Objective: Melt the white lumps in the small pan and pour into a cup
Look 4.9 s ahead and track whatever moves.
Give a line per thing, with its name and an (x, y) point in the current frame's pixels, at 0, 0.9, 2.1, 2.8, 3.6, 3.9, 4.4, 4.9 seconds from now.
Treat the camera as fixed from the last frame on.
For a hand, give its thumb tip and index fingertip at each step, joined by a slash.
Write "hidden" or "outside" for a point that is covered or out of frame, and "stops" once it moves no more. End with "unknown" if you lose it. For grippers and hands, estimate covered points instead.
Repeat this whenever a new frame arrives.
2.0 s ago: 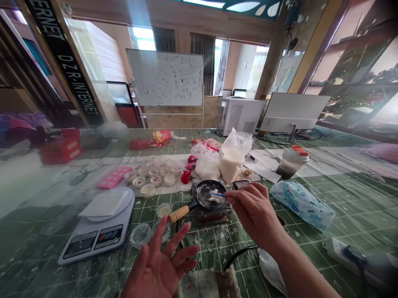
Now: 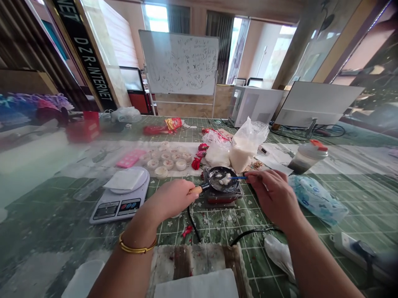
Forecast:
thin blue stirring stick: (241, 178) (231, 179) (243, 177) (238, 179) (244, 179) (236, 181) (234, 190) (236, 182)
right hand: (249, 179)/(244, 177) (247, 185)/(241, 181) (255, 180)/(250, 177) (251, 183)/(243, 179) (257, 181)/(251, 178) (253, 186)/(246, 182) (246, 192)/(237, 187) (248, 186)/(241, 181)

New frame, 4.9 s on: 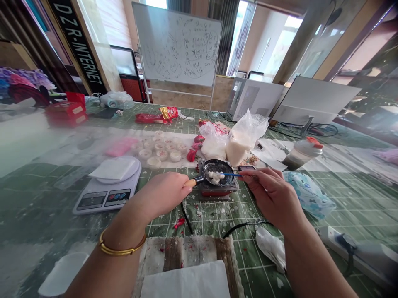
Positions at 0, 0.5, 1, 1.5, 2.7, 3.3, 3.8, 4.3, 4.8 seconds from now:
thin blue stirring stick: (233, 175) (227, 176) (237, 176) (224, 172) (240, 175) (242, 171) (235, 171) (236, 177) (228, 174)
left hand: (194, 183)/(180, 196) (193, 184)/(181, 196) (194, 183)/(181, 196) (194, 182)/(183, 195) (193, 182)/(181, 195) (193, 182)/(180, 194) (194, 184)/(180, 195) (192, 185)/(177, 193) (187, 189)/(176, 194)

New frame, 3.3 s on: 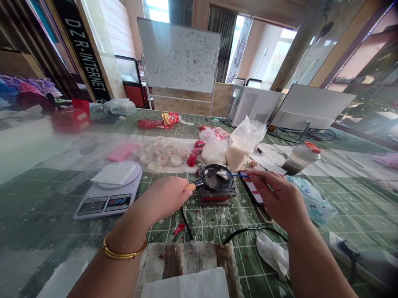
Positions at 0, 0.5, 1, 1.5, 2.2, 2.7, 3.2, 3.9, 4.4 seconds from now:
thin blue stirring stick: (241, 175) (234, 175) (236, 182) (227, 179) (236, 171) (243, 176) (235, 178) (226, 179) (231, 176)
left hand: (194, 187)/(181, 199) (194, 189)/(181, 200) (192, 189)/(178, 198) (187, 193)/(177, 198) (188, 191)/(177, 199) stops
right hand: (249, 178)/(242, 174) (247, 179)/(240, 176) (248, 179)/(241, 176) (242, 180)/(235, 177) (249, 174)/(242, 171) (257, 174)/(251, 175) (255, 180)/(248, 179) (241, 184)/(233, 183) (245, 180)/(237, 177)

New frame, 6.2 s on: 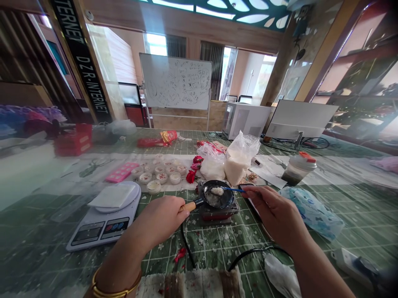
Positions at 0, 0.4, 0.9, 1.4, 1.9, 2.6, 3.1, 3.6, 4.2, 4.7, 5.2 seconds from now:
thin blue stirring stick: (236, 190) (229, 195) (231, 198) (233, 195) (235, 196) (227, 195) (227, 199) (234, 194) (230, 190) (234, 200) (228, 191)
left hand: (187, 209)/(179, 221) (186, 209)/(178, 221) (186, 208)/(179, 221) (187, 209)/(178, 221) (187, 208)/(179, 221) (187, 209)/(178, 221) (188, 209)/(179, 221) (189, 211)/(181, 220) (189, 213)/(178, 221) (136, 162)/(129, 151) (193, 212)/(184, 215)
right hand: (249, 195)/(241, 191) (241, 199)/(234, 197) (245, 203)/(237, 201) (248, 200)/(240, 198) (248, 198)/(241, 197) (242, 197)/(234, 195) (242, 200)/(234, 198) (246, 197)/(239, 194) (243, 196)/(236, 193) (244, 199)/(237, 196) (241, 199)/(235, 196)

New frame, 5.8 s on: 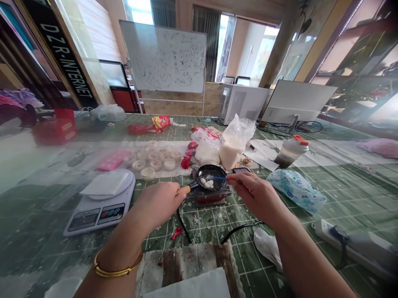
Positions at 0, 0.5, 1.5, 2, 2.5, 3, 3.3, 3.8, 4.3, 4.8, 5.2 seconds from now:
thin blue stirring stick: (221, 178) (218, 185) (201, 182) (201, 180) (203, 181) (216, 174) (223, 170) (224, 173) (223, 174) (223, 176) (221, 179)
left hand: (186, 191)/(176, 204) (186, 194)/(179, 201) (205, 183)/(208, 179) (204, 181)/(206, 178) (207, 183)/(209, 179) (218, 191)/(213, 201) (194, 184)/(188, 174) (189, 188)/(179, 200) (188, 191)/(181, 199) stops

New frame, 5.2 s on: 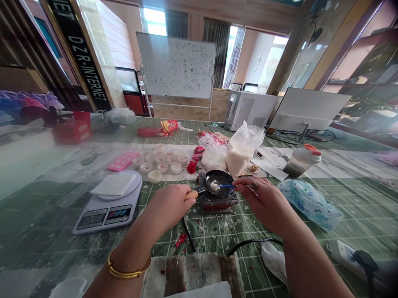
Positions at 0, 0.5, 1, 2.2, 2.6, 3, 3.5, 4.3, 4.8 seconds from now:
thin blue stirring stick: (229, 186) (226, 185) (229, 181) (222, 192) (223, 185) (232, 188) (233, 183) (231, 185) (226, 186)
right hand: (240, 185)/(233, 184) (238, 185)/(231, 184) (238, 184)/(231, 181) (235, 194)/(227, 191) (238, 189)/(231, 186) (242, 188)/(236, 188) (241, 185)/(235, 183) (243, 186)/(237, 185) (240, 191)/(233, 188)

